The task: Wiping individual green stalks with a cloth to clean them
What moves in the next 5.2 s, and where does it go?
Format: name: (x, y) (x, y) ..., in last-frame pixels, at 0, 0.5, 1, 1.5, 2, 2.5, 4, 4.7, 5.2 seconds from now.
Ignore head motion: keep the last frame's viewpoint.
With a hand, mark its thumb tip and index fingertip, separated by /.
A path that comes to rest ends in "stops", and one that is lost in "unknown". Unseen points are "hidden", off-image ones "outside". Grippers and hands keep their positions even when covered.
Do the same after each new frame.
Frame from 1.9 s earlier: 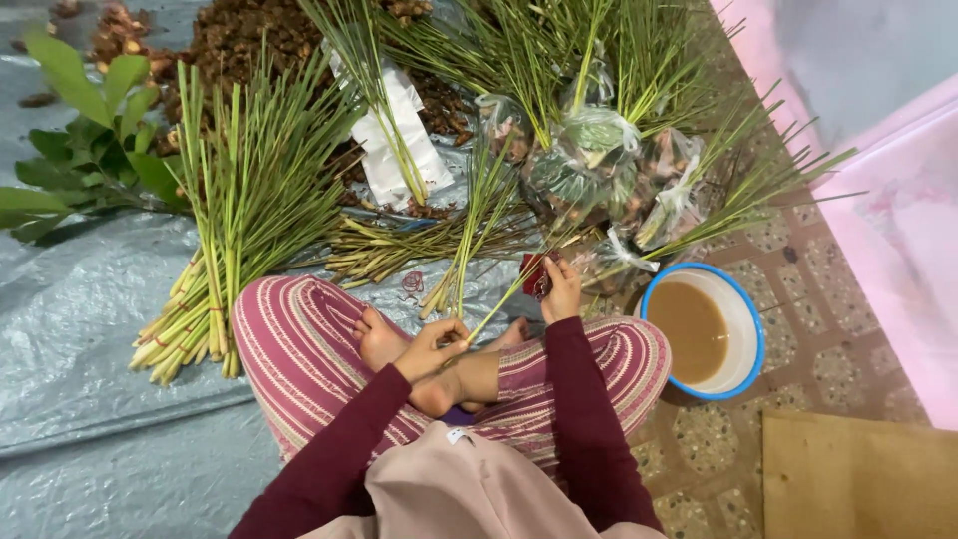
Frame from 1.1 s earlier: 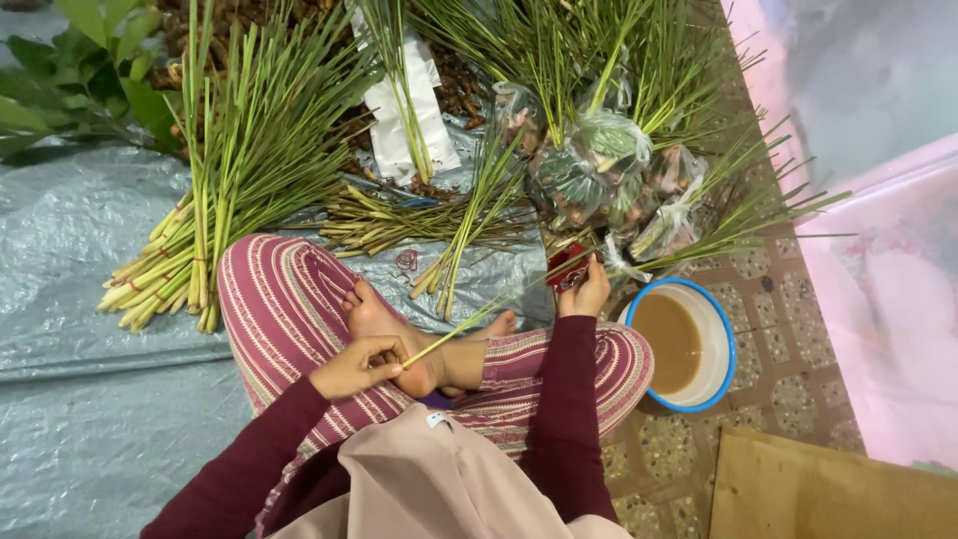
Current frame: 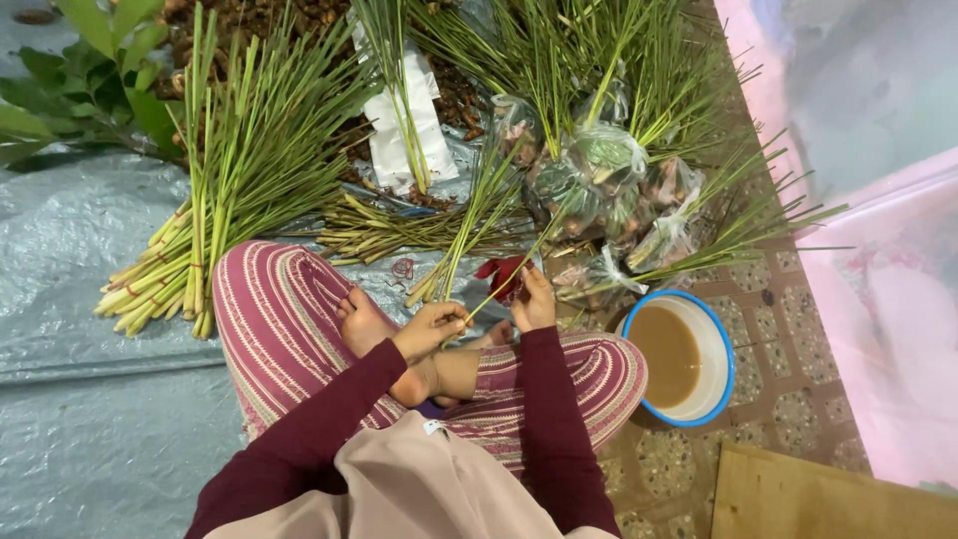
dark red cloth: (504, 279) (533, 276) (578, 276) (474, 289) (480, 277) (541, 241) (459, 278) (432, 300) (435, 314)
green lemongrass stalk: (531, 252) (525, 288) (460, 321) (498, 223) (507, 242) (515, 265) (486, 231) (432, 171) (428, 184)
left hand: (467, 322)/(473, 317) (432, 357)/(436, 357) (363, 386)/(370, 385) (449, 300)/(451, 292) (449, 316)/(448, 313) (409, 350)/(408, 350) (425, 271)/(422, 294) (444, 202)/(456, 231) (433, 192)/(445, 213)
right hand: (524, 269)/(521, 266) (555, 262)/(553, 267) (611, 265)/(598, 261) (492, 275)/(477, 276) (494, 262)/(489, 275) (572, 220)/(560, 244) (470, 268)/(462, 285) (446, 300)/(443, 311) (468, 301)/(458, 319)

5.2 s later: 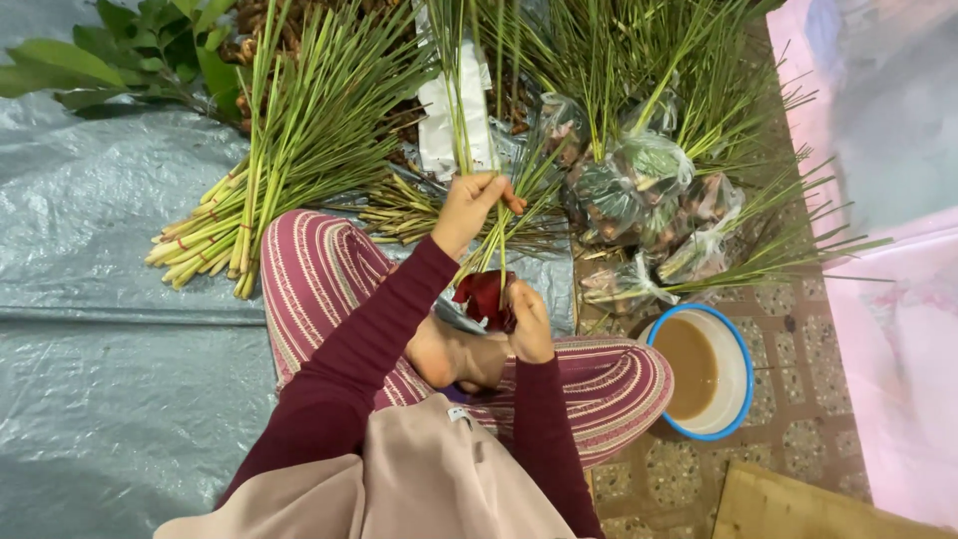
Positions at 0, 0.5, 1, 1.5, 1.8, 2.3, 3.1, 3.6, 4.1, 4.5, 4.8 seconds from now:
dark red cloth: (484, 296) (480, 297) (475, 319) (481, 288) (480, 293) (546, 260) (536, 270) (537, 268) (536, 269) (538, 263) (565, 268)
green lemongrass stalk: (497, 168) (494, 164) (478, 168) (481, 153) (419, 124) (420, 109) (424, 54) (448, 67) (460, 68) hidden hidden
left hand: (505, 176)/(514, 197) (501, 172)/(511, 199) (494, 213)/(503, 207) (497, 213)/(499, 213) (442, 147)/(450, 149) (433, 145)/(438, 143) (438, 111)/(444, 108) (447, 89)/(448, 89) (471, 137)/(476, 120) (477, 262)/(479, 258) (479, 290)/(475, 289)
right hand: (517, 287)/(506, 303) (505, 288)/(498, 306) (506, 297)/(493, 311) (496, 286)/(494, 299) (487, 295)/(486, 300) (523, 277)/(529, 276) (506, 283)/(513, 283) (505, 283)/(513, 283) (505, 286)/(513, 282) (517, 274)/(520, 275) (588, 257)/(581, 255)

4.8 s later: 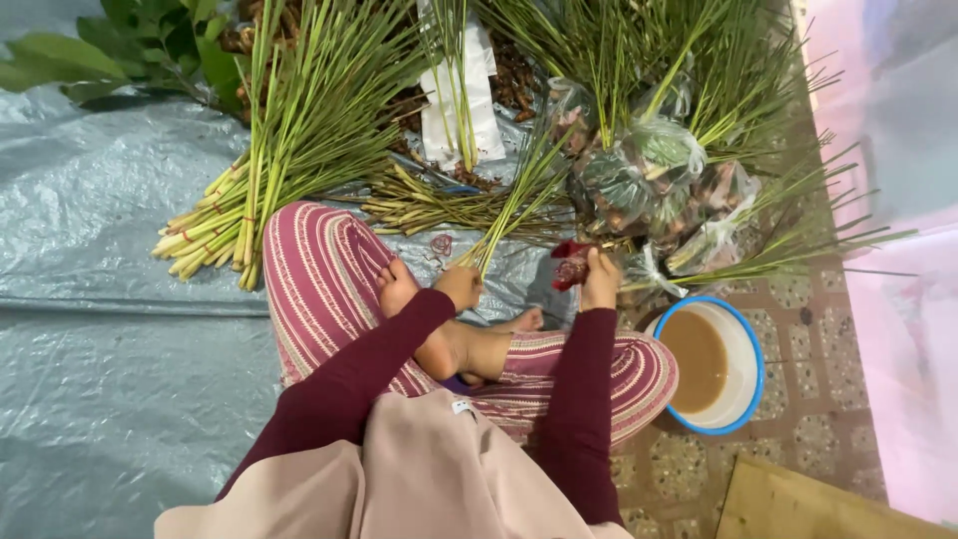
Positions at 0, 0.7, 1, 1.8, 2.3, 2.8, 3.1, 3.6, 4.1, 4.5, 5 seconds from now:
dark red cloth: (570, 265) (563, 280) (553, 287) (495, 266) (509, 278) (512, 291) (512, 291) (509, 292) (496, 307) (480, 289) (438, 262)
green lemongrass stalk: hidden (514, 190) (516, 194) (590, 170) (589, 189) (598, 186) (584, 183) (569, 167) (459, 154) (366, 149) (363, 116)
thin lemongrass leaf strip: hidden hidden hidden hidden hidden hidden (564, 238) (570, 243) (574, 263) (546, 235) (514, 203)
left hand: (481, 288)/(477, 287) (480, 298)/(469, 287) (479, 289)/(472, 283) (495, 278)/(499, 267) (502, 285)/(504, 275) (506, 291)/(506, 284) (503, 283)/(502, 275) (496, 274)/(497, 270) (479, 253)/(485, 252) (449, 243)/(456, 242) (396, 216)/(403, 212)
right hand: (594, 254)/(586, 251) (587, 270)/(583, 270) (578, 270)/(572, 271) (511, 276)/(504, 280) (515, 274)/(512, 282) (522, 281)/(521, 296) (519, 279)/(517, 290) (520, 278)/(520, 291) (515, 289)/(511, 300) (505, 276)/(499, 284) (448, 245)/(444, 263)

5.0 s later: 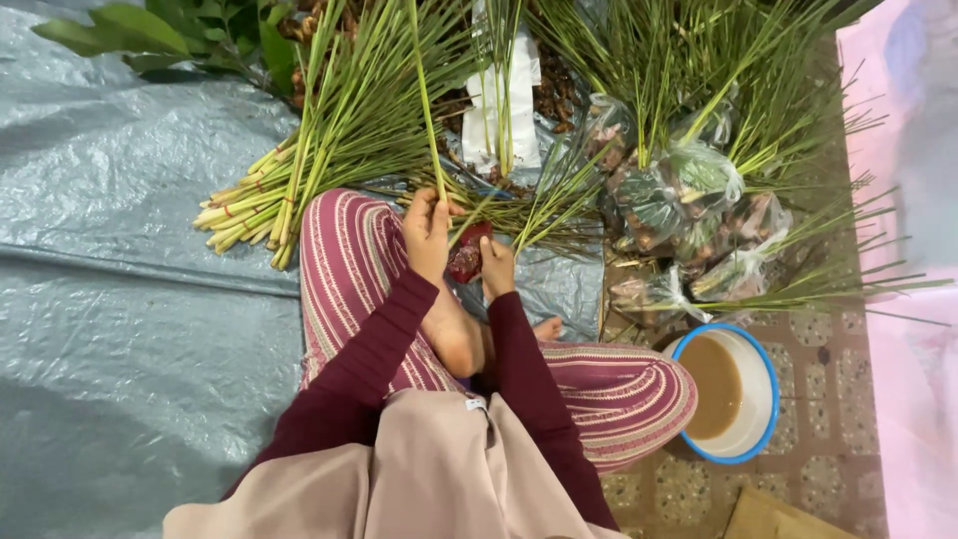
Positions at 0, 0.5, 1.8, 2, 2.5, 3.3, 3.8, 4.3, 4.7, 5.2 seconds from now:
dark red cloth: (469, 253) (556, 238) (605, 270) (555, 273) (553, 269) (517, 289) (537, 304) (549, 295) (529, 300) (522, 302)
green lemongrass stalk: (424, 97) (535, 110) (658, 253) (665, 232) (664, 222) (587, 150) (607, 164) (486, 124) (567, 137) (543, 139)
thin lemongrass leaf strip: (551, 202) hidden (488, 209) stops
left hand: (442, 199)/(450, 196) (498, 225)/(504, 219) (523, 291)/(527, 286) (542, 289)/(548, 284) (537, 281)/(533, 285) (564, 229)/(568, 240) (574, 258)/(582, 265) (509, 180)/(527, 194) (559, 228)/(569, 246) (554, 221)/(561, 230)
right hand: (480, 238)/(474, 255) (581, 255)/(569, 237) (634, 254)/(627, 253) (590, 261)/(588, 263) (570, 259)/(565, 263) (538, 287)/(526, 304) (560, 280)/(548, 296) (569, 300)/(552, 305) (549, 271)/(538, 274) (550, 291)/(540, 307)

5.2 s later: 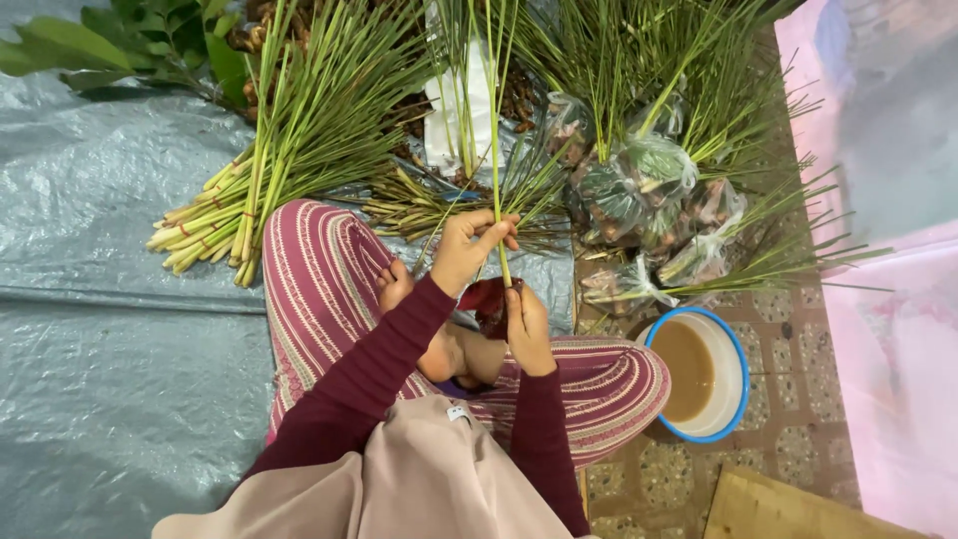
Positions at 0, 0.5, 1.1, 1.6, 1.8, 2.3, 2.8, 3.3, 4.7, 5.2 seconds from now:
dark red cloth: (488, 304) (490, 294) (495, 316) (492, 316) (532, 283) (536, 268) (550, 265) (537, 286) (574, 274) (570, 245)
green lemongrass stalk: (494, 142) (495, 140) (541, 136) (580, 144) (638, 153) (673, 192) (669, 201) (652, 243) (645, 244) (622, 220)
left hand: (511, 221)/(518, 230) (513, 222)/(515, 238) (533, 246)/(537, 262) (532, 258)/(533, 272) (513, 243)/(516, 226) (518, 281)/(508, 239) (544, 330)/(545, 322) (523, 288)/(522, 276) (500, 299)/(502, 315) (498, 295)/(497, 312)
right hand: (514, 291)/(506, 308) (509, 284)/(504, 286) (515, 282)/(511, 262) (512, 280)/(496, 279) (574, 267)/(559, 260) (566, 273)/(562, 261) (578, 273)/(565, 268) (562, 278)/(549, 269) (615, 263)/(597, 245) (601, 232)/(586, 227)

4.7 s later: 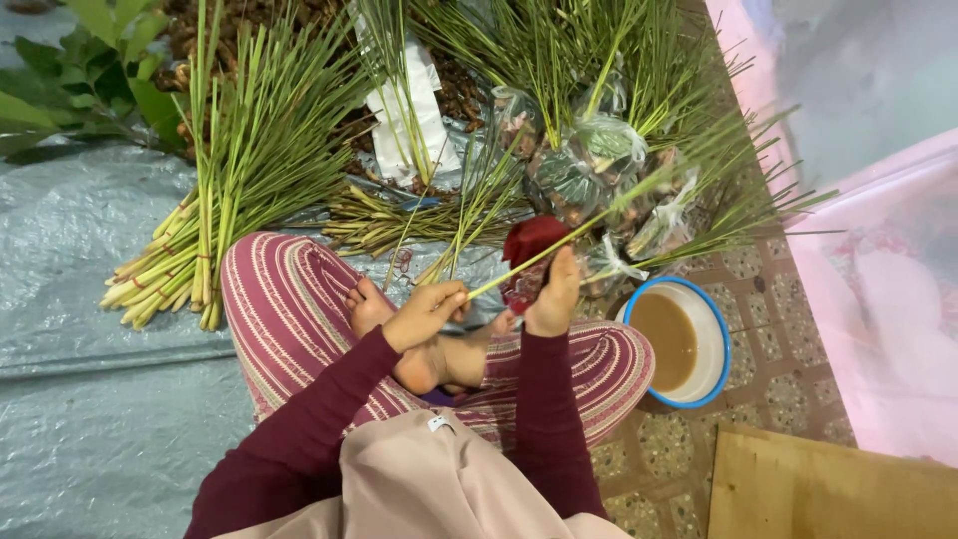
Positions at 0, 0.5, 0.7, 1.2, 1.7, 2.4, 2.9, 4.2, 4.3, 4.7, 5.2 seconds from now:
dark red cloth: (530, 260) (527, 233) (537, 200) (544, 197) (534, 200) (540, 215) (543, 207) (550, 206) (550, 207) (560, 208) (593, 212)
green lemongrass stalk: (596, 220) (574, 200) (560, 171) (571, 166) (560, 171) (569, 182) (560, 184) (568, 188) (568, 188) (563, 205) (561, 232)
left hand: (466, 297)/(471, 312) (465, 293)/(466, 310) (458, 279)/(469, 296) (467, 267)/(472, 277) (460, 264)/(467, 275) (462, 271)/(469, 281) (457, 266)/(458, 269) (461, 271)/(464, 269) (460, 274)/(463, 272) (456, 287)/(459, 286) (434, 307)/(443, 303)
right hand: (568, 243)/(548, 228) (555, 214)/(540, 212) (555, 173)/(545, 183) (566, 178)/(550, 181) (561, 202)/(554, 186) (557, 200)/(558, 200) (562, 195)/(563, 197) (572, 184)/(571, 187) (573, 185)/(572, 185) (592, 180)/(583, 188) (628, 189)/(616, 196)

